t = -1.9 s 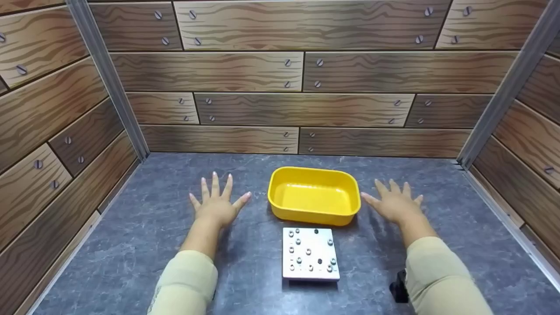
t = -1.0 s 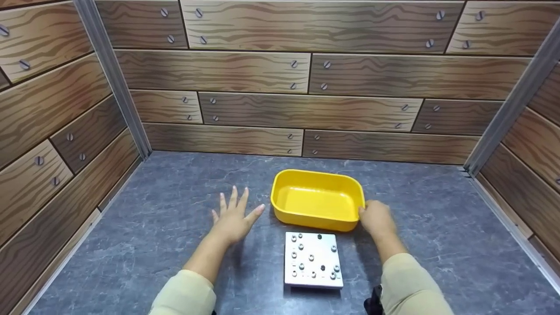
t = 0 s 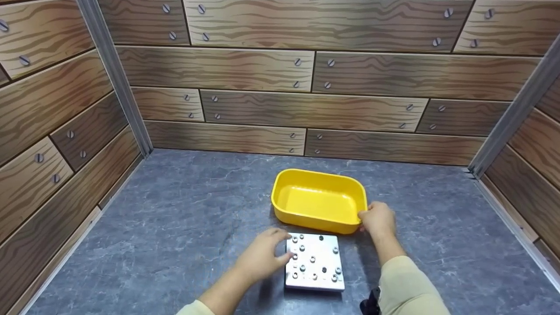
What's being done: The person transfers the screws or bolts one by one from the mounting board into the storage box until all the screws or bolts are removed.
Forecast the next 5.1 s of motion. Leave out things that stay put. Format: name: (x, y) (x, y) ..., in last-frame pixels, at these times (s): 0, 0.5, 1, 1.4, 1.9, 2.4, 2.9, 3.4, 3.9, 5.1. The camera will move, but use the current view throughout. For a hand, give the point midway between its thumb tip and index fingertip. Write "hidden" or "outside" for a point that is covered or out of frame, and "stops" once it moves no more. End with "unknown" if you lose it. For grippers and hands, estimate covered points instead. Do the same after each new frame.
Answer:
silver socket-head bolt: (295, 276) (295, 275) (295, 274) (295, 274) (295, 275) (296, 274) (296, 266) (296, 257) (294, 222) (285, 207)
left hand: (301, 247) (305, 275) (304, 277) (304, 277) (300, 276) (301, 278) (303, 276) (304, 260) (299, 225) (293, 210)

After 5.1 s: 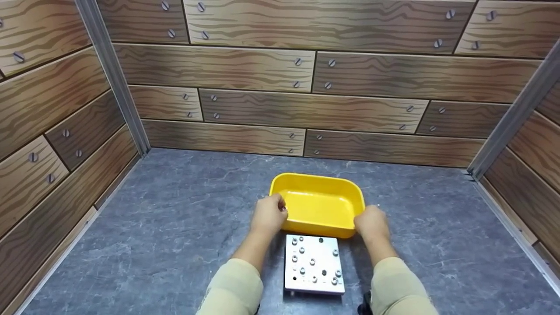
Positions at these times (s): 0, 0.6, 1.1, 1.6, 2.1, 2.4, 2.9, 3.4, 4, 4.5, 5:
left hand: (293, 212) (295, 212) (301, 222) (304, 254) (302, 262) (301, 263) (302, 262) (301, 262) (304, 260) (304, 258) (302, 251)

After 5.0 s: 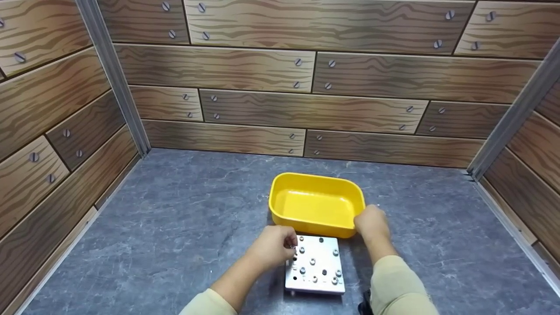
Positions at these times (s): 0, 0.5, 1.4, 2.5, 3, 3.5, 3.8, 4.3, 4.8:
silver socket-head bolt: (295, 252) (291, 233) (288, 211) hidden hidden hidden hidden hidden hidden
left hand: (302, 251) (299, 235) (296, 211) (297, 215) (298, 218) (303, 242) stops

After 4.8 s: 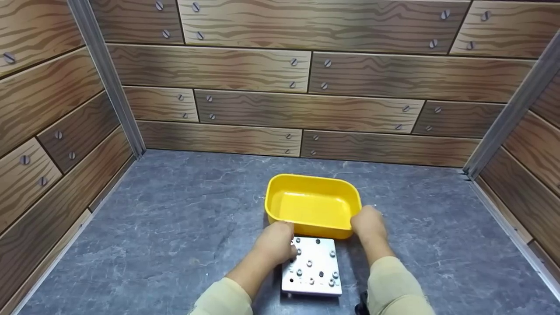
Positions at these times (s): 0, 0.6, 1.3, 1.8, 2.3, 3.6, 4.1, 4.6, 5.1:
silver socket-head bolt: (292, 242) hidden hidden (295, 232) (286, 215) hidden hidden hidden (276, 214)
left hand: (301, 247) (302, 245) (303, 243) (300, 233) (292, 217) (292, 214) (291, 215) (299, 227) (305, 242)

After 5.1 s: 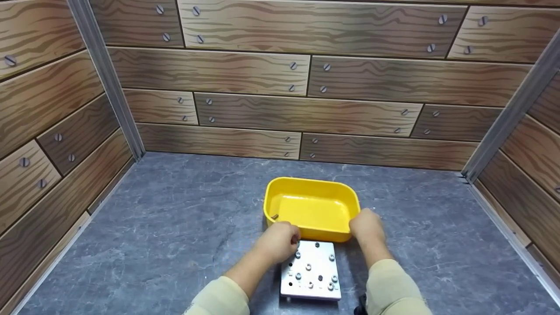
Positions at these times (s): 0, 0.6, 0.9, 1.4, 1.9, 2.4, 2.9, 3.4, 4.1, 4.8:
silver socket-head bolt: (297, 242) (299, 242) (298, 241) (297, 240) (297, 240) (294, 232) (293, 219) (288, 223) hidden hidden
left hand: (304, 245) (306, 243) (308, 237) (306, 242) (305, 243) (303, 235) (301, 223) (296, 220) (293, 219) (305, 234)

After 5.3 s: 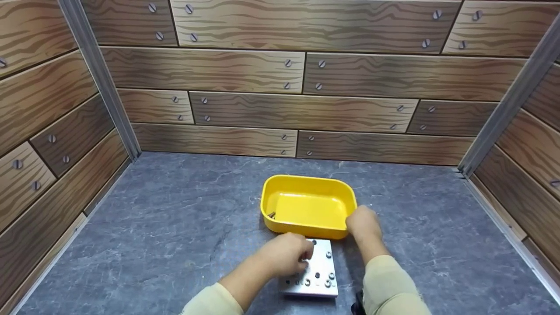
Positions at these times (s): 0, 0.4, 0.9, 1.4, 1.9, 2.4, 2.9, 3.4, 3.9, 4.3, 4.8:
silver socket-head bolt: (307, 283) (309, 282) (308, 280) (309, 280) (309, 278) (307, 260) (296, 224) (285, 217) hidden hidden hidden
left hand: (313, 264) (315, 278) (313, 283) (313, 282) (314, 280) (313, 261) (303, 227) (293, 218) (290, 217) stops

